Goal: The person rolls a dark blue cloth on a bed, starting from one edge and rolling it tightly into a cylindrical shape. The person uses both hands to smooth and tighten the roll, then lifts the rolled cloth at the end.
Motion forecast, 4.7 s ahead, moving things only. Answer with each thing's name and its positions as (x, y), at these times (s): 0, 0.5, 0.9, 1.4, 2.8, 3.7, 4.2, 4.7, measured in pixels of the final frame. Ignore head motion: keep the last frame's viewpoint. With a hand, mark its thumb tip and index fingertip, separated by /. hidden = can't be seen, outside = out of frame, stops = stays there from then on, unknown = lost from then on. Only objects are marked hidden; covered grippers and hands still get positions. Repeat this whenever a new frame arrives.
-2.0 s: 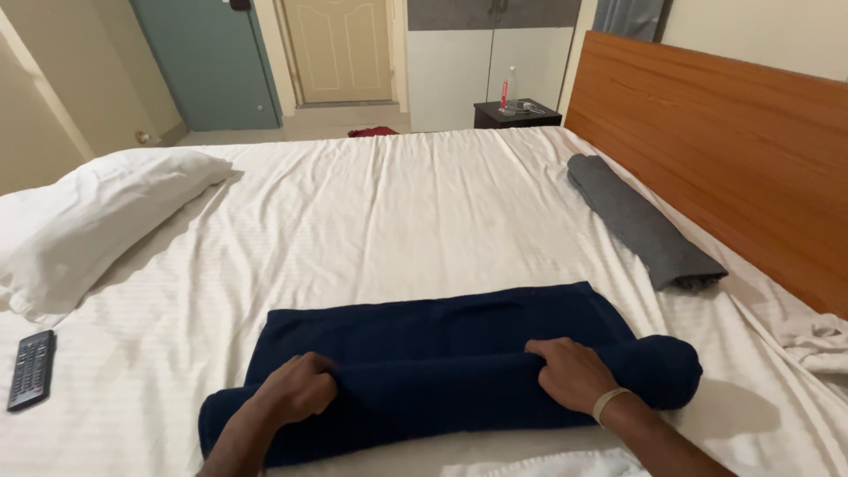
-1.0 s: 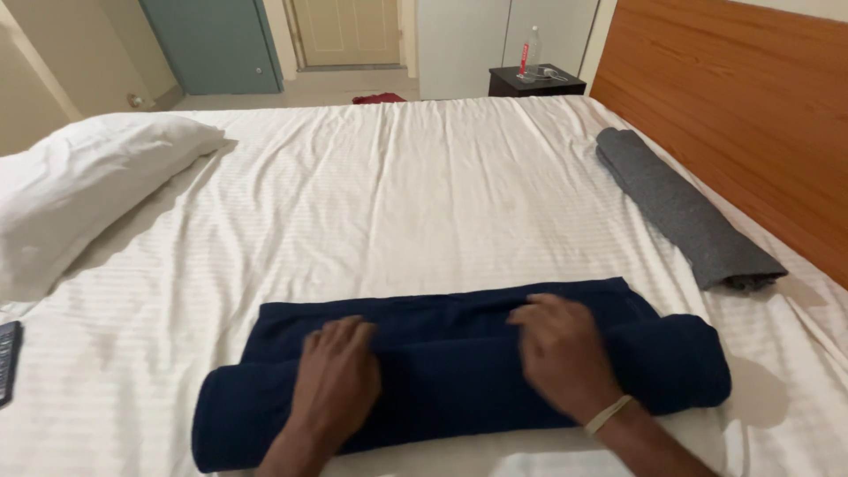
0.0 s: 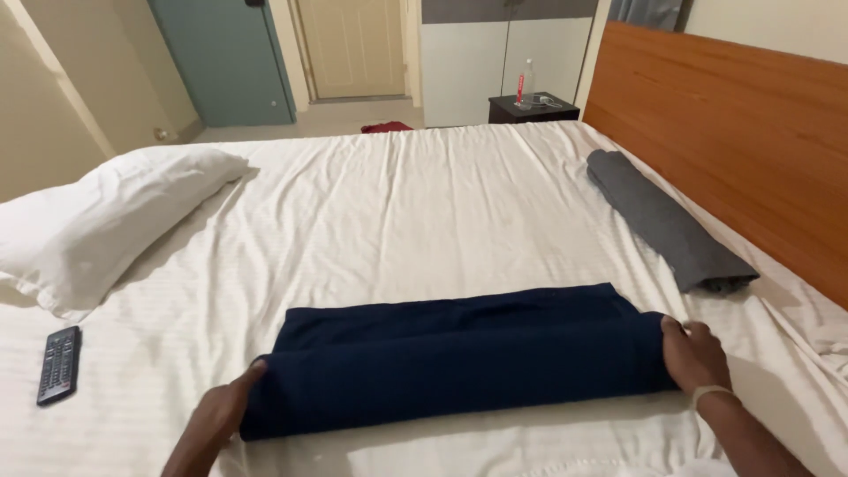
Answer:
dark blue cloth: (457, 362) (463, 365) (471, 372) (463, 380) (474, 386) (408, 65) (451, 289) (456, 331)
left hand: (255, 364)/(246, 405) (280, 356)/(257, 403) (282, 362)/(255, 399) (343, 354)/(324, 339) unknown
right hand: (663, 318)/(677, 328) (659, 324)/(677, 346) (663, 337)/(688, 341) (573, 342)/(575, 318) (678, 428)/(666, 427) (612, 43)/(618, 19) (599, 338)/(577, 304) (636, 407)/(618, 363)

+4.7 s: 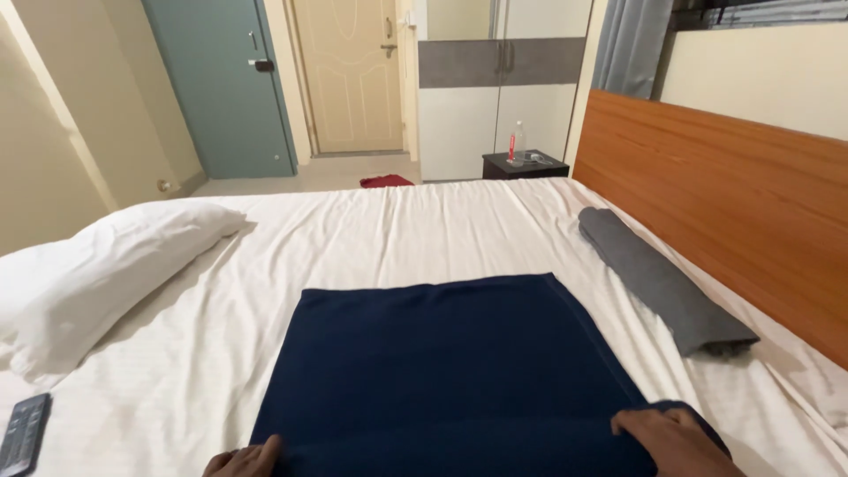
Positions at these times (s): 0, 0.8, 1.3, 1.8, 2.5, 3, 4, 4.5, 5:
dark blue cloth: (450, 387) (451, 401) (449, 408) (451, 416) (450, 410) (457, 409) (456, 412) (457, 407) (462, 398)
left hand: (275, 452)/(274, 438) (419, 461)/(393, 425) (352, 463)/(323, 434) (246, 460)/outside (291, 441)/(252, 433) (419, 472)/(397, 428) outside/(420, 440) outside/(425, 443) outside/(430, 440)
right hand: (636, 472)/(616, 424) (445, 465)/(453, 426) (676, 420)/(689, 417) (707, 441)/(720, 445) (641, 411)/(638, 406) (497, 418)/(502, 422) (696, 431)/(717, 417) outside/(740, 476) outside/(521, 434)

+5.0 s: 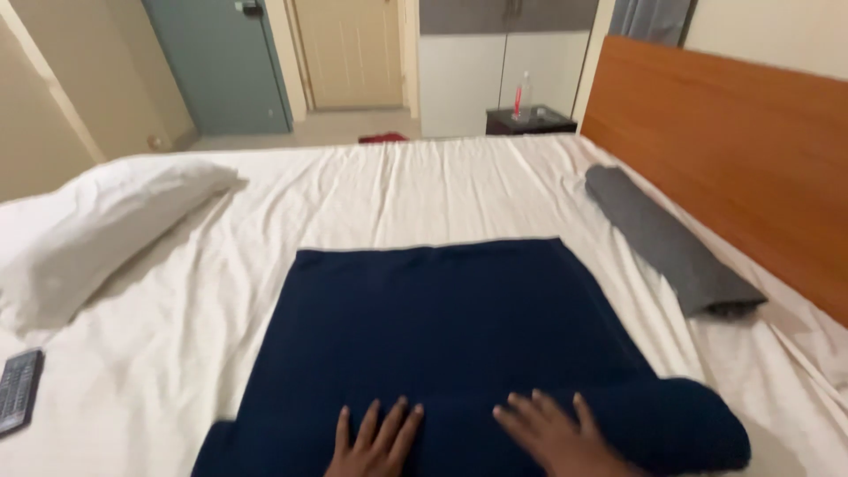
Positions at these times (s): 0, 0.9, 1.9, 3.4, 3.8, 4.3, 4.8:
dark blue cloth: (448, 364) (438, 364) (439, 354) (443, 348) (440, 374) (436, 361) (439, 376)
left hand: (412, 454)/(415, 405) (329, 464)/(334, 422) (300, 409)/(304, 379) (254, 346)/(221, 389) (252, 382)/(210, 432) (402, 385)/(376, 355) (408, 404)/(380, 378)
right hand: (529, 455)/(506, 400) (519, 464)/(516, 414) (570, 408)/(561, 364) (663, 354)/(681, 388) (676, 383)/(682, 394) (488, 392)/(484, 357) (593, 372)/(592, 360)

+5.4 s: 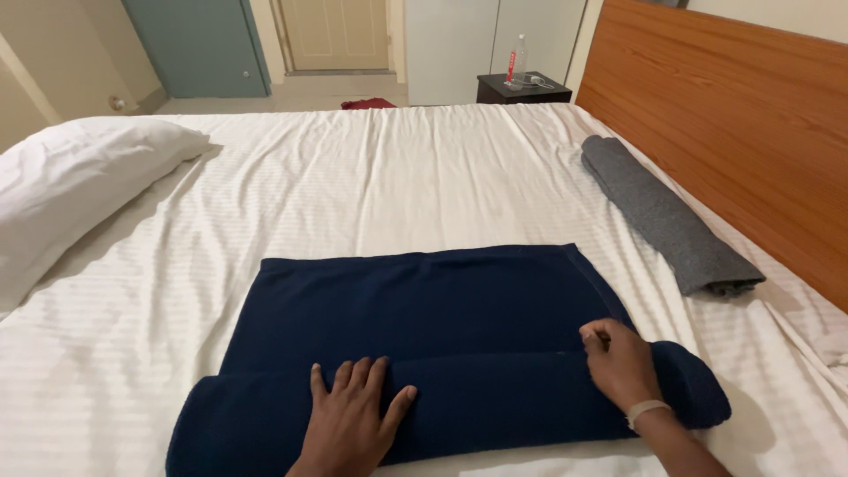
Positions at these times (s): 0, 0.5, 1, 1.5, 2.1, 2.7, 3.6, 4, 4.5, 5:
right hand: (582, 333)/(582, 332) (585, 333)/(583, 335) (564, 342)/(566, 345) (580, 329)/(575, 338) (577, 349)/(569, 349) (575, 347)/(572, 345) (574, 339)/(577, 344) (564, 344)/(569, 344) (569, 347)/(568, 340) (578, 331)/(577, 334)

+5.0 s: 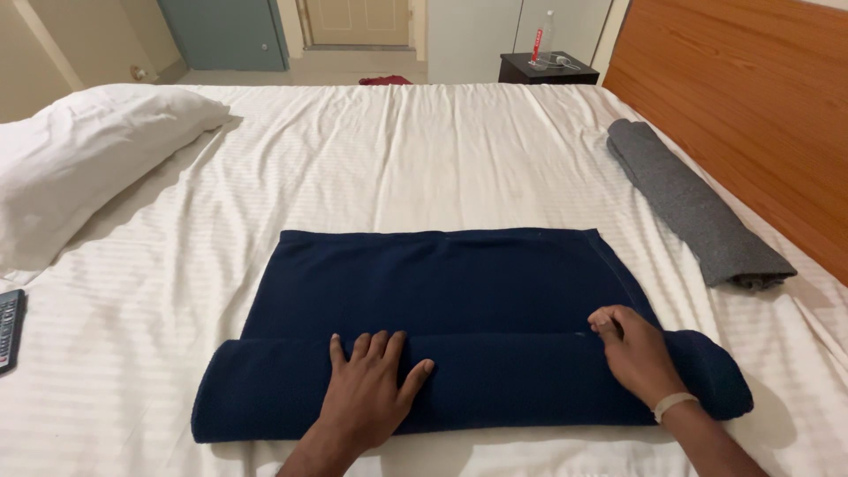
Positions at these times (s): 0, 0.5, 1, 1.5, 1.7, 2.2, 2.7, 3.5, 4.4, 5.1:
dark blue cloth: (461, 337) (461, 335) (457, 333) (459, 338) (458, 346) (461, 373) (452, 368) (462, 352) (469, 350) (473, 341)
left hand: (424, 364)/(397, 336) (438, 432)/(425, 336) (298, 411)/(309, 333) (351, 419)/(361, 339) (333, 421)/(357, 347) (310, 452)/(342, 387) (316, 391)/(338, 348) (337, 333)/(327, 320) (332, 328)/(310, 307) (399, 330)/(376, 297)
right hand: (597, 317)/(595, 320) (525, 430)/(504, 336) (643, 407)/(630, 327) (608, 434)/(565, 348) (606, 421)/(564, 348) (651, 445)/(582, 392) (608, 379)/(581, 350) (615, 334)/(614, 324) (668, 324)/(675, 334) (588, 321)/(581, 301)

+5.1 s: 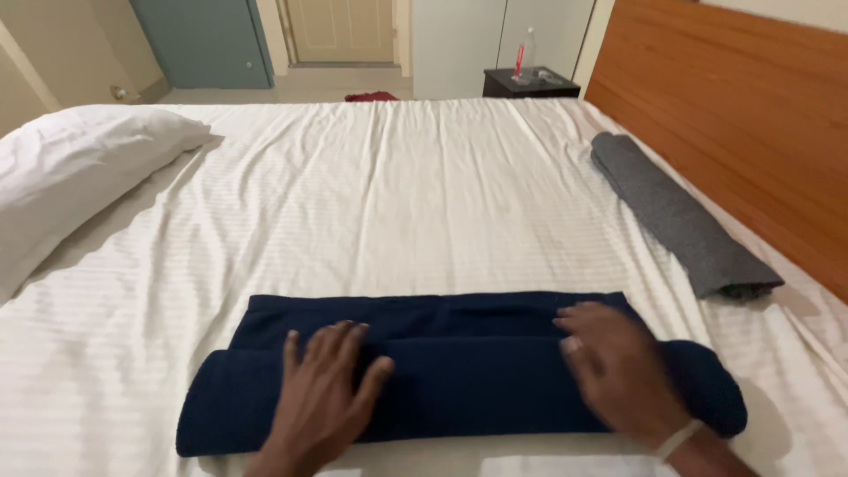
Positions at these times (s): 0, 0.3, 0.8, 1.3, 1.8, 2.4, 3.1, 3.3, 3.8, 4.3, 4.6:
dark blue cloth: (457, 371) (449, 374) (448, 380) (445, 378) (447, 417) (452, 409) stops
left hand: (379, 363)/(356, 326) (393, 375)/(369, 336) (306, 394)/(285, 349) (294, 446)/(310, 354) (301, 451)/(294, 396) (322, 394)/(301, 370) (320, 394)/(299, 365) stops
right hand: (574, 345)/(566, 323) (518, 365)/(525, 335) (670, 351)/(673, 339) (610, 428)/(571, 346) (640, 449)/(590, 386) (619, 343)/(631, 333) (551, 356)/(550, 332) (558, 355)/(556, 327) (598, 351)/(601, 323) (576, 347)/(562, 322) (567, 330)/(565, 327)

